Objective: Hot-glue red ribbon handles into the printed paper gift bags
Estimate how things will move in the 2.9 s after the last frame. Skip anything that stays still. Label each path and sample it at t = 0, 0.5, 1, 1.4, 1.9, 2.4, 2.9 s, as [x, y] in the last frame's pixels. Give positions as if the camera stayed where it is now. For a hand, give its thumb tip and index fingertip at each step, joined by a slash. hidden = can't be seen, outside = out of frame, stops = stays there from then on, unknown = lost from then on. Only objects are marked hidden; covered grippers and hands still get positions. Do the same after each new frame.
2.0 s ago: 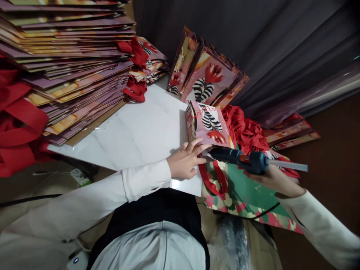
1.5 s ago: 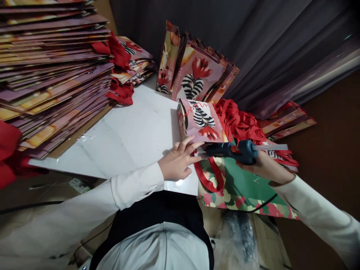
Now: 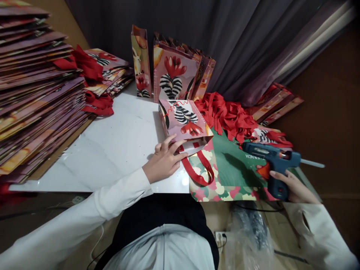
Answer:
blue hot glue gun: [276, 162] [259, 165] [270, 167] stops
red ribbon handle: [200, 176] [200, 176] [197, 175] [199, 177] [204, 162] [191, 173] [196, 177]
left hand: [179, 160]/[188, 155] [181, 152]/[182, 153] [181, 153]/[181, 153] [180, 152]/[183, 149] [179, 149]/[178, 147] [170, 151]/[174, 152] [185, 161]/[188, 149]
right hand: [268, 170]/[271, 171] [259, 171]/[264, 174] [193, 149]/[194, 157] [279, 148]/[275, 151] [185, 172]/[179, 163] [203, 158]/[197, 153] [200, 155]/[192, 144]

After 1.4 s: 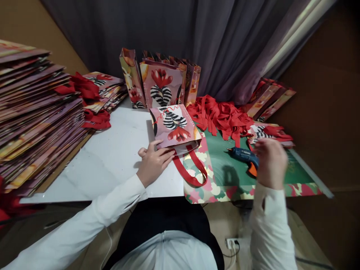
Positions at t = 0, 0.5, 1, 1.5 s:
red ribbon handle: [193, 178] [197, 163] [186, 176] [191, 179]
left hand: [172, 155]/[175, 153] [171, 153]/[170, 151] [163, 156]/[168, 156] [180, 164]/[182, 152]
right hand: [267, 142]/[264, 145] [178, 175]/[173, 167] [197, 159]/[191, 155] [194, 158]/[186, 147]

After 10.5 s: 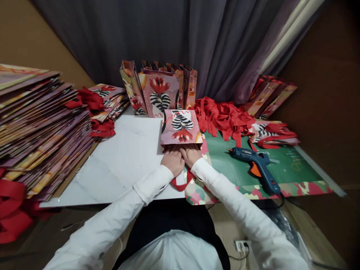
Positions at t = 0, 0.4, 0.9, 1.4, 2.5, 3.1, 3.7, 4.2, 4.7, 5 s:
pink printed paper gift bag: [182, 128] [185, 129] [185, 128] [180, 127] [181, 138] [182, 139] [181, 139] [179, 140] [182, 136] [180, 136]
red ribbon handle: [181, 187] [183, 186] [179, 184] [181, 183] [182, 180] [183, 178] [180, 186] [178, 195] [181, 181] [181, 176]
left hand: [182, 157]/[181, 152] [176, 156]/[178, 150] [170, 156]/[176, 148] [167, 149]/[173, 143] [164, 154]/[171, 153] [160, 155]/[170, 155] [161, 158]/[169, 158] [162, 157]/[169, 154] [174, 158]/[179, 156] [176, 159]/[177, 163]
right hand: [179, 150]/[181, 146] [186, 154]/[188, 146] [194, 153]/[193, 146] [186, 148]/[182, 143] [197, 153]/[193, 150] [203, 154]/[196, 151] [198, 156]/[193, 151] [201, 155]/[193, 151] [187, 155]/[184, 154] [183, 157]/[184, 162]

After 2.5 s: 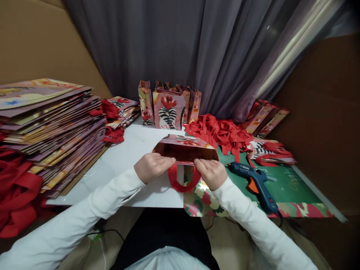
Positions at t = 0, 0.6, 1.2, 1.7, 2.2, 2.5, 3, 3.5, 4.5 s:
red ribbon handle: [183, 187] [185, 186] [181, 193] [179, 201] [182, 189] [182, 184] [184, 200] [184, 202] [188, 197]
left hand: [169, 162]/[175, 161] [166, 162]/[175, 163] [166, 165]/[173, 166] [168, 164]/[174, 162] [177, 167]/[181, 166] [179, 167]/[180, 172] [185, 170]/[178, 172] [182, 168]/[188, 167] [183, 172]/[184, 172]
right hand: [198, 164]/[194, 161] [203, 165]/[198, 162] [199, 166]/[194, 162] [202, 166]/[195, 162] [189, 165]/[186, 164] [185, 166]/[186, 172] [186, 169]/[187, 171] [191, 166]/[187, 161] [194, 169]/[192, 173]

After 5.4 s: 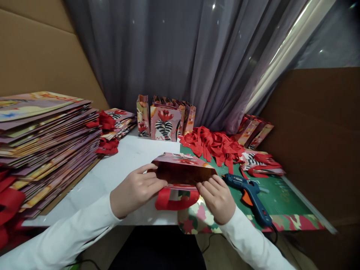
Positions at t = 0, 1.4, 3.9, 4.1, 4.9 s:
pink printed paper gift bag: [183, 169] [161, 173] [151, 155] [151, 155] [158, 151]
red ribbon handle: [177, 204] [186, 163] [154, 154] [154, 154] [156, 149]
red ribbon strip: hidden hidden hidden [184, 166] [180, 174]
left hand: [162, 180]/[168, 184] [174, 180]/[173, 167] unknown
right hand: [201, 186]/[196, 187] [189, 186]/[187, 196] unknown

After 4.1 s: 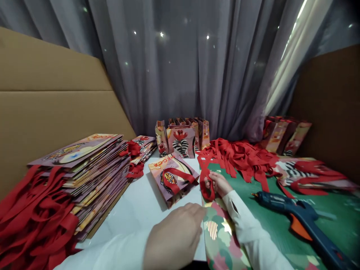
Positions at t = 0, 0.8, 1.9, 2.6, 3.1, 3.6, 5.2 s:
pink printed paper gift bag: [173, 178] [178, 171] [178, 164] [179, 164] [180, 163] [180, 163] [175, 165]
red ribbon handle: [175, 174] [176, 168] [168, 172] [169, 173] [169, 173] [170, 175] [166, 177]
red ribbon strip: [206, 184] [203, 194] [197, 201] [197, 204] [197, 205] [196, 204] [251, 213]
left hand: [197, 231]/[210, 214] [189, 188]/[190, 188] [184, 186]/[184, 185] [184, 187]/[185, 188] [186, 186]/[187, 187] [187, 182]/[189, 183] [186, 181]/[189, 180]
right hand: [206, 173]/[206, 177] [194, 185]/[198, 187] [187, 187]/[188, 191] [187, 188]/[189, 189] [186, 185]/[190, 188] [186, 186]/[189, 189] [337, 238]/[331, 238]

